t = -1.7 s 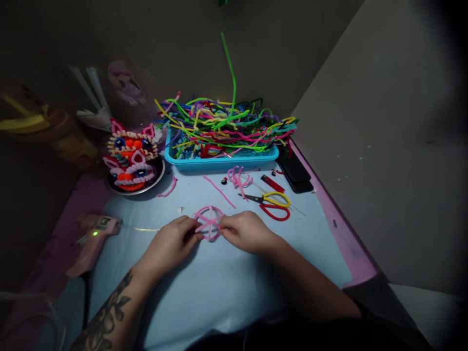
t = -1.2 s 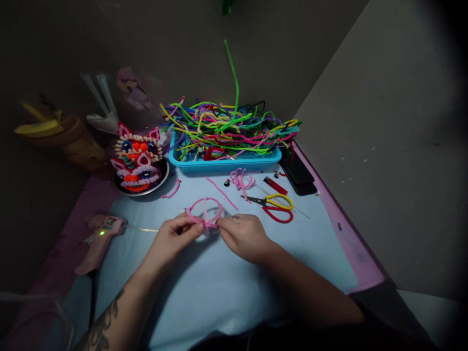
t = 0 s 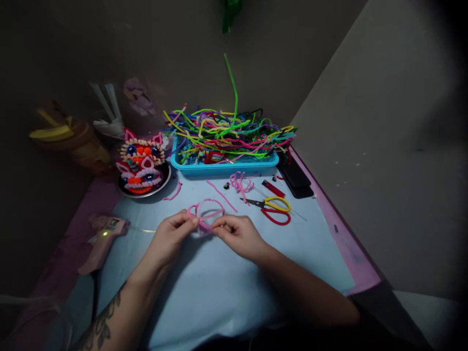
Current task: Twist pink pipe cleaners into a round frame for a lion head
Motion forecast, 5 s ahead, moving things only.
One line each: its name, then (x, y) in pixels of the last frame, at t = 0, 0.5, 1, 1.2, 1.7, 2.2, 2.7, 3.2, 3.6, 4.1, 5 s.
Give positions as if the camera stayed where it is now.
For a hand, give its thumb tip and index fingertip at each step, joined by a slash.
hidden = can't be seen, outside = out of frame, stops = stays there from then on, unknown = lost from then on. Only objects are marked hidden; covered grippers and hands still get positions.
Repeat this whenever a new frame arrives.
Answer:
round pink pipe cleaner frame: (206, 216) (201, 226) (202, 227) (204, 226) (209, 232) (208, 233) (206, 247) (210, 235) (205, 217) (204, 212) (198, 208)
left hand: (201, 219)/(198, 227) (192, 215)/(193, 218) (191, 229)/(193, 230) (190, 226)/(195, 225) (188, 220)/(196, 218) (180, 222)/(191, 222) (202, 225)/(204, 225) (203, 229)/(205, 228) (198, 226)/(202, 225) (201, 230)/(208, 226) (206, 227)/(206, 230)
right hand: (213, 229)/(212, 232) (227, 211)/(225, 215) (216, 226)/(213, 227) (220, 221)/(212, 213) (225, 212)/(216, 209) (215, 215)/(205, 213) (211, 227)/(201, 231) (212, 224)/(208, 228) (215, 224)/(211, 226) stops

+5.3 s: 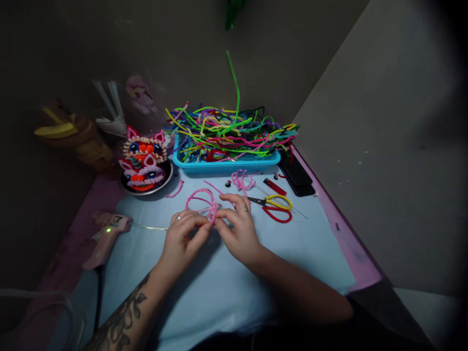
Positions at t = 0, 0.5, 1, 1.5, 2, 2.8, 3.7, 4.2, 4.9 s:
left hand: (209, 224)/(208, 230) (205, 219)/(206, 224) (206, 221)/(208, 223) (205, 221)/(208, 221) (205, 222)/(210, 219) (206, 224)/(210, 222) (208, 225)/(212, 225) (205, 223)/(208, 223) (204, 219)/(207, 221)

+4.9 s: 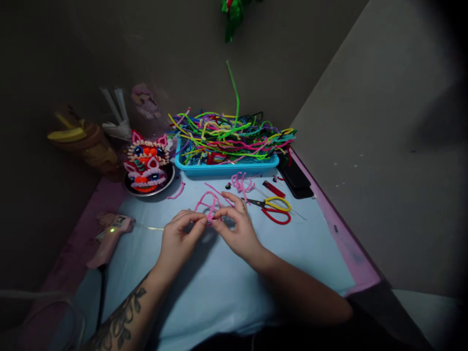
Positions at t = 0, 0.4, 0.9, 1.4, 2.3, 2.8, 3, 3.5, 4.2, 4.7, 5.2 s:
round pink pipe cleaner frame: (209, 207) (211, 210) (211, 209) (210, 212) (212, 219) (212, 223) stops
left hand: (205, 219)/(208, 221) (206, 220)/(206, 220) (208, 223)/(210, 224) (207, 221)/(208, 227) (204, 218)/(205, 226) (213, 228)/(213, 236) (210, 225)/(210, 234) (212, 228)/(212, 237) (210, 226)/(208, 234) (207, 223)/(206, 230) (209, 225)/(209, 234)

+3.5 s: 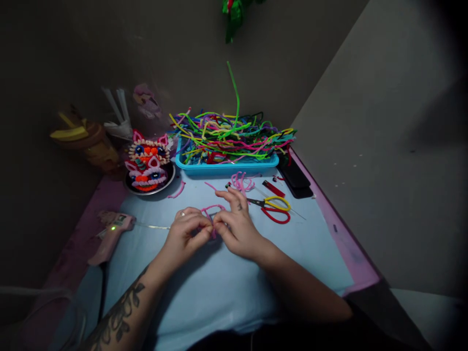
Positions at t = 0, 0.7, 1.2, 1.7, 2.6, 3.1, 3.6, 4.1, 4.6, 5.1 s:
left hand: (212, 226)/(212, 235) (210, 224)/(208, 232) (207, 222)/(206, 228) (209, 223)/(209, 232) (210, 224)/(209, 232) (208, 215)/(210, 207) (191, 207)/(193, 204) (197, 218)/(199, 215) (205, 231)/(206, 231) (199, 230)/(204, 230)
right hand: (218, 224)/(214, 227) (218, 223)/(212, 225) (218, 221)/(213, 222) (217, 220)/(213, 222) (218, 223)/(213, 225) (226, 205)/(227, 211) (232, 204)/(226, 204) (230, 211)/(224, 210) (221, 214)/(214, 208) (224, 216)/(215, 211)

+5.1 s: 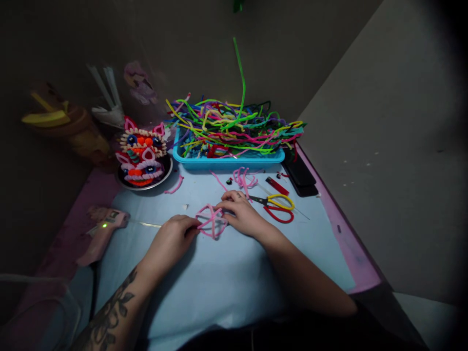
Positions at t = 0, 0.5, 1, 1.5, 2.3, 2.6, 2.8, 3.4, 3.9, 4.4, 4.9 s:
left hand: (197, 230)/(203, 229) (205, 231)/(200, 230) (203, 231)/(200, 229) (202, 232)/(199, 230) (199, 231)/(199, 228) (199, 231)/(200, 229) (200, 229)/(199, 228) (178, 212)/(162, 190) (178, 212)/(166, 192) (181, 213)/(170, 196) (188, 214)/(189, 207)
right hand: (224, 214)/(214, 209) (224, 215)/(215, 209) (220, 221)/(215, 210) (218, 233)/(215, 209) (215, 232)/(212, 210) (214, 232)/(212, 209) (229, 218)/(228, 195) (280, 169)/(294, 160) (285, 169)/(301, 158) (303, 179)/(299, 167) (222, 210)/(216, 203)

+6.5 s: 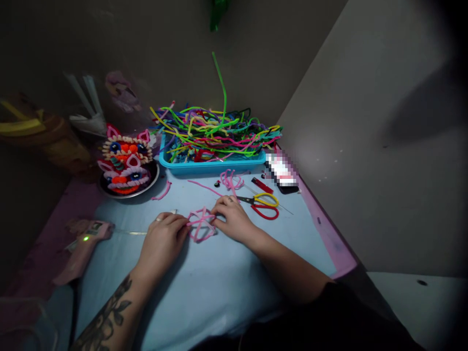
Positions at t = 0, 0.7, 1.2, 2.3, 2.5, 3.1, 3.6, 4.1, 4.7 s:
left hand: (190, 226)/(192, 225) (188, 226)/(189, 225) (188, 227)/(188, 226) (187, 226)/(190, 224) (187, 223)/(190, 217) (184, 219)/(182, 215) (184, 228)/(180, 208) (183, 229)/(179, 208) (184, 227)/(185, 208)
right hand: (212, 221)/(210, 218) (216, 219)/(210, 217) (214, 219)/(212, 216) (215, 216)/(209, 217) (218, 212)/(211, 210) (216, 212)/(215, 208) (219, 218)/(218, 205) stops

